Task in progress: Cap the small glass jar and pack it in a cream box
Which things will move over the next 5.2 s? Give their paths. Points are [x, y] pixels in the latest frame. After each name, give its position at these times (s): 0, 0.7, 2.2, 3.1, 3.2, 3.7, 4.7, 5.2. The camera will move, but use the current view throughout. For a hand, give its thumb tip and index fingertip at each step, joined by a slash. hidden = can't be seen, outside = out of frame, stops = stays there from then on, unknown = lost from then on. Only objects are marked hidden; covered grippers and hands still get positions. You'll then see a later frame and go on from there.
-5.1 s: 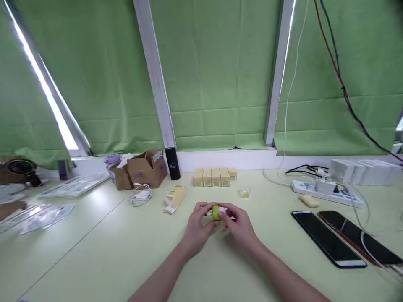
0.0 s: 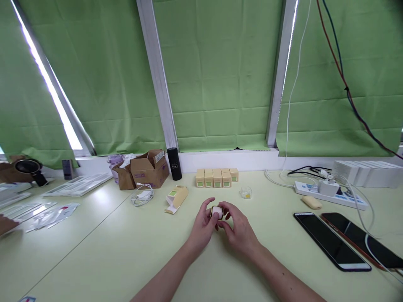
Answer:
green and white cap: [216, 212] [220, 212] [213, 204] [207, 200] [206, 201] [206, 200] [208, 201] [212, 203]
small glass jar: [246, 193] [246, 193] [245, 194] [233, 206] [230, 207] [225, 207] [218, 213] [217, 215]
left hand: [219, 212]/[215, 201] [216, 220]/[221, 205] [212, 205]/[213, 206] [204, 201]/[207, 201] [204, 201]/[207, 201] [203, 200]/[206, 201] [207, 202]/[208, 202] [210, 205]/[212, 206]
right hand: [224, 220]/[219, 206] [226, 204]/[223, 212] [249, 201]/[246, 198] [239, 203]/[235, 198] [238, 203]/[233, 198] [229, 206]/[228, 200] [219, 217]/[225, 201] [219, 218]/[222, 204]

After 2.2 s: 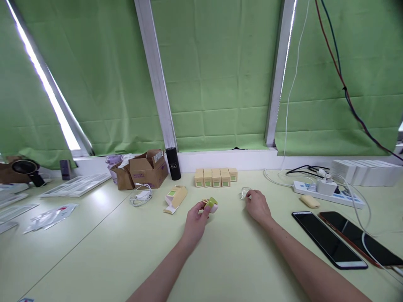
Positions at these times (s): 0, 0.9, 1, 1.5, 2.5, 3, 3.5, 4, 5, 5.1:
green and white cap: [212, 204] [205, 200] [205, 201] [205, 200] [207, 201] [211, 203] [213, 206] stops
small glass jar: [244, 194] [232, 206] [229, 206] [223, 206] [217, 213] [216, 215] [216, 217] [216, 217] [215, 215] [215, 214]
left hand: [211, 205]/[212, 205] [203, 201]/[206, 201] [203, 201]/[206, 201] [202, 200]/[205, 201] [205, 202]/[207, 202] [209, 205]/[211, 206] [212, 208]/[213, 206] [213, 210]/[214, 207] [211, 207]/[214, 204] [210, 207]/[212, 203]
right hand: [248, 201]/[245, 198] [238, 203]/[233, 197] [236, 202]/[232, 198] [228, 205]/[227, 200] [218, 217]/[224, 201] [218, 218]/[221, 204] stops

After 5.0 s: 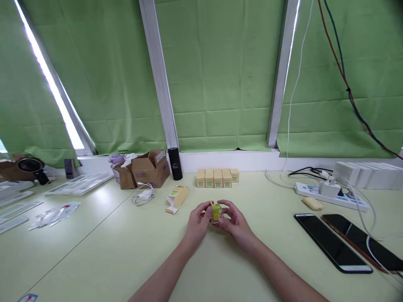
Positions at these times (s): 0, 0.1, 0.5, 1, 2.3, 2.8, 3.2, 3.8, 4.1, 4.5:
green and white cap: [217, 209] [217, 208] [219, 205] [219, 206] [221, 203] [219, 206] [216, 211] [218, 216] stops
small glass jar: [217, 216] [217, 214] [219, 210] [219, 210] [223, 207] [221, 210] [221, 213] [218, 221] stops
left hand: [212, 207]/[215, 204] [211, 207]/[214, 203] [219, 218]/[214, 203] [217, 216]/[215, 202] [215, 212]/[213, 202] [218, 215]/[214, 200] [219, 221]/[217, 204] [217, 226]/[217, 213] [218, 228]/[219, 215] [198, 217]/[202, 200]
right hand: [219, 219]/[219, 204] [220, 217]/[220, 204] [223, 212]/[223, 200] [223, 211]/[222, 202] [231, 207]/[228, 197] [221, 217]/[229, 196] [222, 221]/[227, 197] [236, 214]/[236, 199] [235, 213]/[235, 200] [237, 211]/[237, 199]

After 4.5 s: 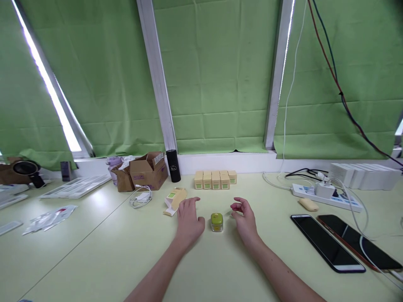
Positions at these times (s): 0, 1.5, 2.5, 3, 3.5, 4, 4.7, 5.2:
cream cardboard box: [175, 200] [220, 202] [216, 213] [214, 216] [201, 196] [211, 203] [217, 202] [216, 205]
left hand: [196, 219]/[200, 202] [212, 211]/[215, 196] [204, 215]/[212, 212] [213, 220]/[208, 206] [200, 204]/[195, 193] [204, 203]/[197, 194] [208, 211]/[204, 197] [213, 217]/[212, 202]
right hand: [234, 213]/[235, 201] [221, 209]/[221, 202] [231, 211]/[233, 194] [232, 210]/[233, 195] [231, 211]/[231, 197] [228, 218]/[220, 201] [230, 214]/[221, 202] [226, 213]/[219, 201]

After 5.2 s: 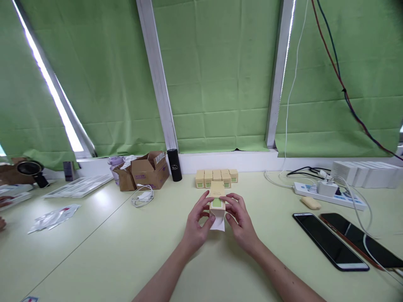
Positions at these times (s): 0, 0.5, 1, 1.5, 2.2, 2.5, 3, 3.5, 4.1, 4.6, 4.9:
left hand: [214, 216]/[213, 200] [213, 212]/[212, 200] [212, 213]/[212, 202] [213, 214]/[213, 202] [213, 214]/[213, 202] [214, 219]/[213, 198] [221, 226]/[212, 197] [214, 218]/[210, 198] stops
right hand: [228, 211]/[221, 200] [226, 212]/[221, 201] [225, 214]/[221, 201] [224, 212]/[221, 202] [226, 211]/[221, 202] [226, 210]/[222, 199] [226, 210]/[223, 198] [226, 214]/[220, 200] [223, 217]/[218, 202] stops

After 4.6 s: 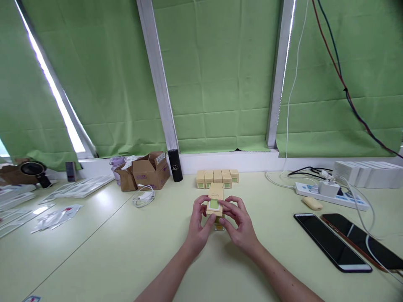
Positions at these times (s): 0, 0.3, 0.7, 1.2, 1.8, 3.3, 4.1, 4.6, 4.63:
green and white cap: [219, 221] [219, 221] [219, 221] [219, 221] [219, 221] [219, 221] [219, 217] [229, 212] [229, 212]
small glass jar: [219, 227] [219, 227] [219, 227] [219, 227] [219, 227] [219, 227] [218, 225] [229, 219] [229, 219]
cream cardboard box: [215, 203] [216, 203] [216, 203] [216, 203] [216, 203] [211, 196] [200, 199] [213, 213] [214, 214]
left hand: [214, 215]/[210, 201] [216, 216]/[211, 201] [216, 215]/[211, 201] [215, 214]/[210, 203] [215, 213]/[210, 204] [209, 210]/[204, 193] [201, 204]/[192, 194] [209, 219]/[205, 202] [209, 220]/[206, 203]
right hand: [222, 218]/[219, 202] [223, 216]/[220, 202] [224, 215]/[220, 203] [224, 214]/[220, 204] [224, 215]/[219, 204] [220, 226]/[217, 202] [225, 228]/[219, 209] [235, 220]/[231, 206] [235, 219]/[231, 206]

